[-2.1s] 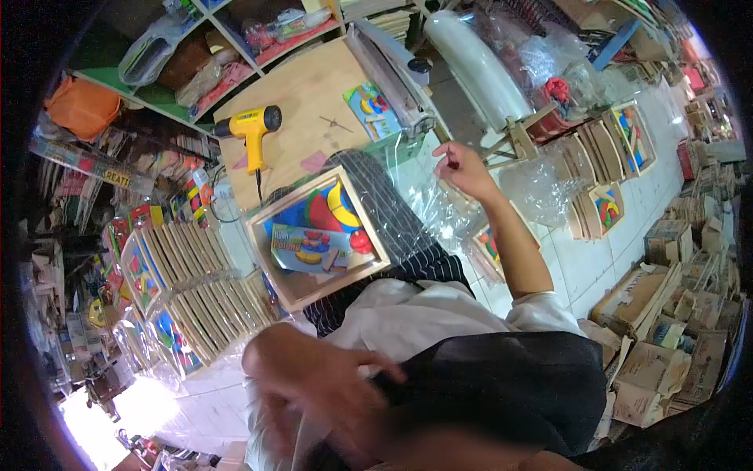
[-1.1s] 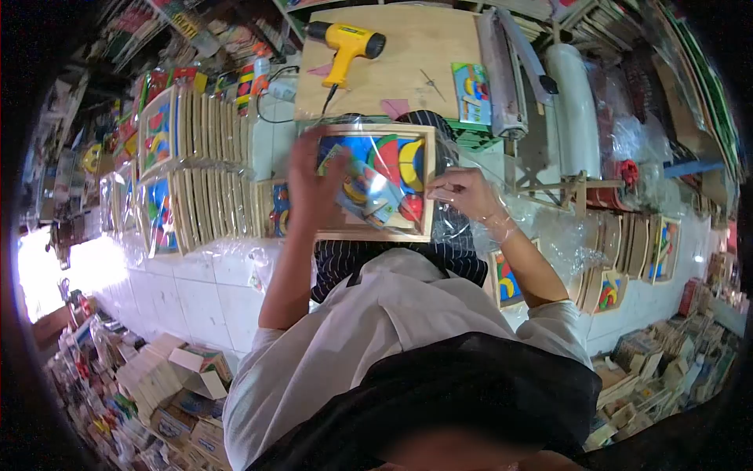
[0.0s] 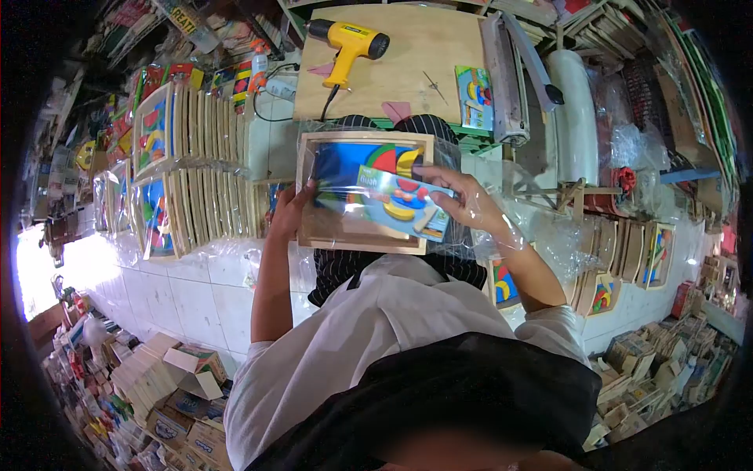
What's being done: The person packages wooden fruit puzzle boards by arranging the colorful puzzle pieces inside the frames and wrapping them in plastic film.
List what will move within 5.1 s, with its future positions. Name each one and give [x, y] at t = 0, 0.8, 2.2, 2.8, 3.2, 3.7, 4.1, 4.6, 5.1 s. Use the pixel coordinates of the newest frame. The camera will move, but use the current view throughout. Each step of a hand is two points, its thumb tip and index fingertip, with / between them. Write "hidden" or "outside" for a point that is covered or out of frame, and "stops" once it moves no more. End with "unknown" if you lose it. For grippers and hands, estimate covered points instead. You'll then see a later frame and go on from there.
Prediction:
wooden fruit puzzle tray: [365, 192] [340, 186] [319, 187] [315, 187] [319, 186] [334, 175] [395, 152] [454, 58] [465, 53]
printed fruit label card: [402, 203] [449, 166] [396, 159] hidden hidden hidden hidden hidden hidden
clear plastic film sleeve: [402, 192] [400, 190] [370, 186] [364, 186] [368, 185] [387, 172] [447, 161] [480, 62] [483, 62]
left hand: [307, 183]/[313, 188] [284, 187]/[288, 192] [263, 202]/[271, 204] [261, 201]/[272, 206] [264, 195]/[273, 203] [274, 191]/[282, 187] [334, 150]/[339, 149] [411, 55]/[414, 59] [424, 43]/[426, 46]
right hand: [435, 197]/[422, 174] [450, 182]/[449, 166] [390, 204]/[386, 199] [385, 214]/[373, 199] [496, 150]/[490, 150] [477, 104]/[473, 111] [537, 132]/[533, 131] [543, 62]/[540, 70] [531, 82]/[530, 86]

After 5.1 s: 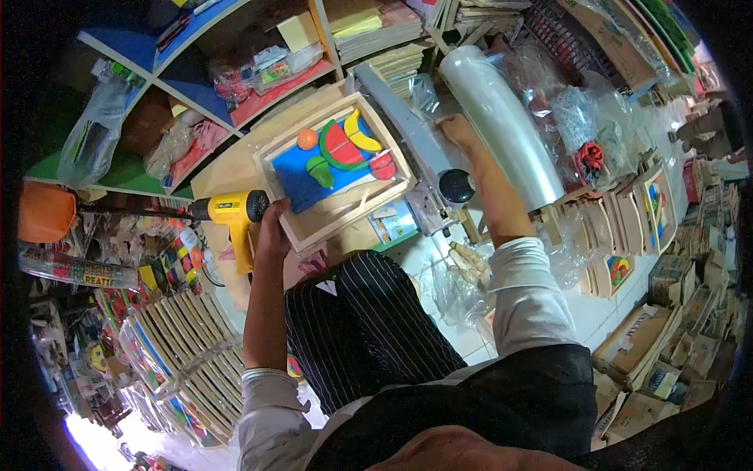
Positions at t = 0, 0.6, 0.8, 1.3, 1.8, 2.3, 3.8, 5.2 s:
wooden fruit puzzle tray: [334, 171] [333, 169] [332, 170] [334, 170] [336, 171] [334, 171] [510, 355] hidden
clear plastic film sleeve: [365, 153] [359, 152] [358, 154] [359, 158] [355, 160] [354, 160] [493, 338] hidden
left hand: [284, 202]/[291, 195] [282, 200]/[291, 193] [282, 202]/[290, 191] [284, 198]/[290, 190] [284, 196]/[291, 188] [283, 196]/[291, 189] [462, 369]/[449, 314] [302, 375]/[308, 375]
right hand: [435, 123]/[436, 127] [400, 88]/[392, 76] [398, 83]/[394, 72] [430, 112]/[417, 116] [416, 167]/[418, 159] [409, 174]/[415, 160] [524, 362]/[522, 350] [492, 322]/[496, 318]

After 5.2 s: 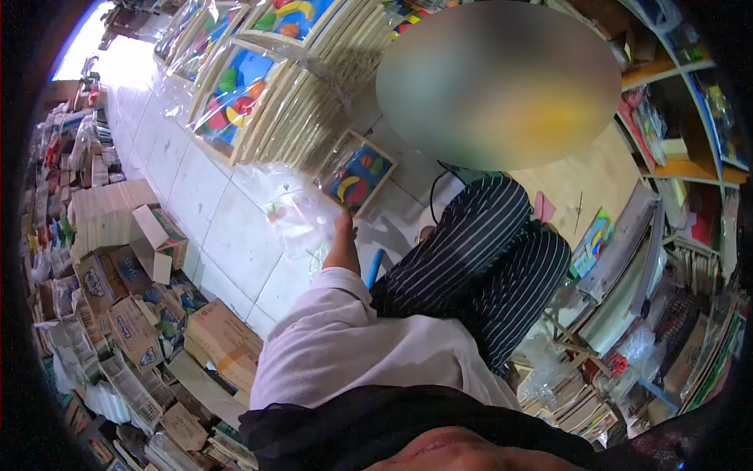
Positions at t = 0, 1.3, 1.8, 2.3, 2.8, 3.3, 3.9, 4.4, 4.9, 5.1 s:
wooden fruit puzzle tray: [354, 174] [359, 152] [396, 163] [548, 251] [559, 280] [581, 277] [556, 303] [561, 305] [548, 288] [537, 298]
crinkled clear plastic wrapper: [354, 174] [359, 152] [396, 163] [548, 251] [559, 280] [581, 277] [556, 303] [561, 305] [548, 288] [537, 298]
thin metal blade tool: [579, 212] [582, 205] [584, 246] [556, 328] [624, 358] hidden hidden hidden hidden hidden
left hand: [351, 206]/[346, 210] [352, 175]/[364, 173] [357, 189]/[375, 188] [494, 250]/[503, 248] [513, 277]/[515, 274] [536, 276]/[541, 274] [521, 294]/[510, 290] [502, 297]/[505, 256] [460, 266]/[472, 244] [448, 267]/[468, 251]
right hand: [518, 361]/[511, 360] [577, 211]/[583, 216] [588, 245]/[586, 235] [563, 330]/[555, 320] [629, 356]/[627, 348] [529, 327]/[530, 322] [491, 339]/[501, 329] [493, 318]/[501, 310] [487, 285]/[493, 282] [468, 281]/[474, 281]

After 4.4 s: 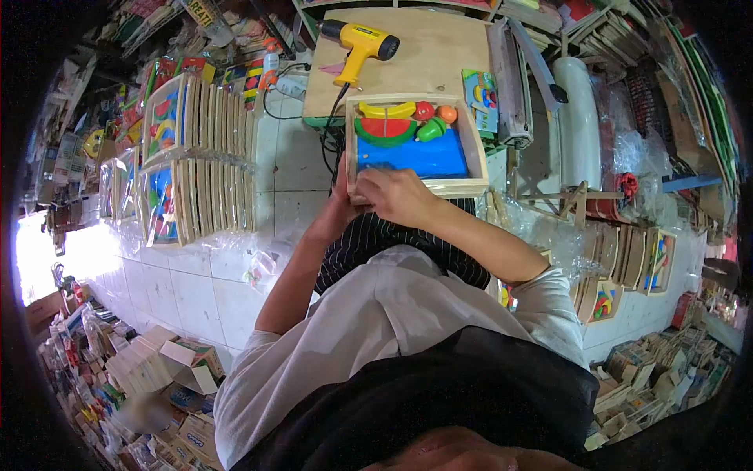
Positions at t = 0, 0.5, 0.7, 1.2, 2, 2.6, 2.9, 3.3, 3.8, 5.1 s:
wooden fruit puzzle tray: [414, 146] [371, 145] [355, 161] [330, 176] [342, 172] [344, 177] [381, 177] [408, 177] [493, 149] [411, 146]
crinkled clear plastic wrapper: [414, 146] [388, 146] [380, 161] [352, 173] [354, 178] [389, 109] [453, 133] [439, 99] [434, 106] [535, 220]
left hand: [351, 180]/[354, 158] [333, 193]/[327, 171] [322, 199]/[323, 177] [310, 202]/[309, 188] [308, 196]/[308, 184] [324, 203]/[307, 186] [334, 195]/[325, 176] [403, 131]/[398, 117] [393, 136]/[404, 99] [296, 140]/[301, 134]
right hand: [369, 204]/[365, 192] [331, 182]/[335, 176] [323, 192]/[329, 189] [318, 163]/[329, 178] [396, 197]/[389, 200] [431, 75]/[436, 72] [490, 160]/[494, 155] [432, 103]/[431, 99] [419, 115]/[414, 112] [581, 237]/[582, 242]

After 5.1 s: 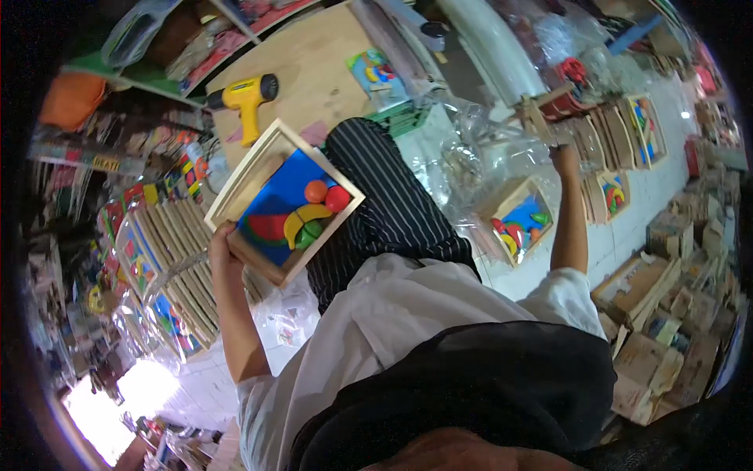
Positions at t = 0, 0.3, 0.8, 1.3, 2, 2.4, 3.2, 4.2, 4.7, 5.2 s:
wooden fruit puzzle tray: [285, 203] [304, 213] [280, 256] [328, 224] [336, 207] stops
printed fruit label card: hidden hidden [309, 180] [313, 176] [325, 206] stops
left hand: [231, 225]/[235, 216] [244, 238]/[249, 227] [227, 293]/[232, 277] [264, 220]/[273, 217] [248, 231]/[252, 228] unknown
right hand: [550, 149]/[555, 154] [547, 143]/[557, 143] [324, 160]/[326, 147] [369, 157]/[353, 157] outside/[242, 365] [262, 446]/[247, 385] [262, 416]/[243, 372] [255, 360]/[230, 333] [248, 284]/[220, 262] [350, 86]/[353, 88]

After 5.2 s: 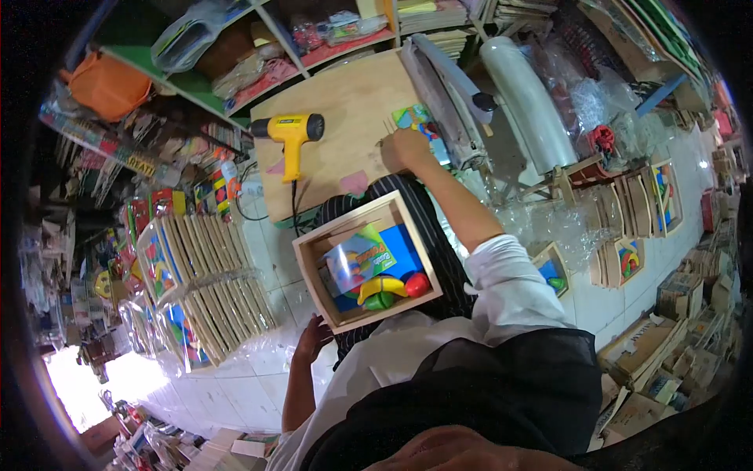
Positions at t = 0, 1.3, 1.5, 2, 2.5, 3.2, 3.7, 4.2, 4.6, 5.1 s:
wooden fruit puzzle tray: [367, 261] [367, 261] [367, 261] [367, 261] [382, 265] [395, 229] [408, 215] [378, 260] [413, 183] [405, 189]
printed fruit label card: [359, 257] [359, 257] [359, 257] [359, 257] [371, 259] [412, 200] [416, 183] [382, 221] [428, 155] [421, 169]
clear plastic film sheet: hidden [523, 109] [496, 128] [389, 156] [360, 149] [332, 144] [338, 137] [341, 151] [347, 159] [327, 151]
left hand: [313, 316]/[330, 316] [363, 135]/[361, 124] [452, 131]/[436, 112] [333, 143]/[335, 134] [294, 189]/[291, 169] [294, 205]/[290, 201] [291, 207]/[295, 194] [286, 222]/[285, 186] [323, 248]/[306, 198] [336, 242]/[356, 202]
right hand: [396, 144]/[399, 145] [503, 149]/[494, 132] [456, 173]/[453, 166] [366, 224]/[363, 213] [426, 263]/[433, 231] [454, 247]/[458, 227] [458, 245]/[471, 214] [439, 280]/[446, 246] [449, 224]/[472, 199] [442, 225]/[470, 199]

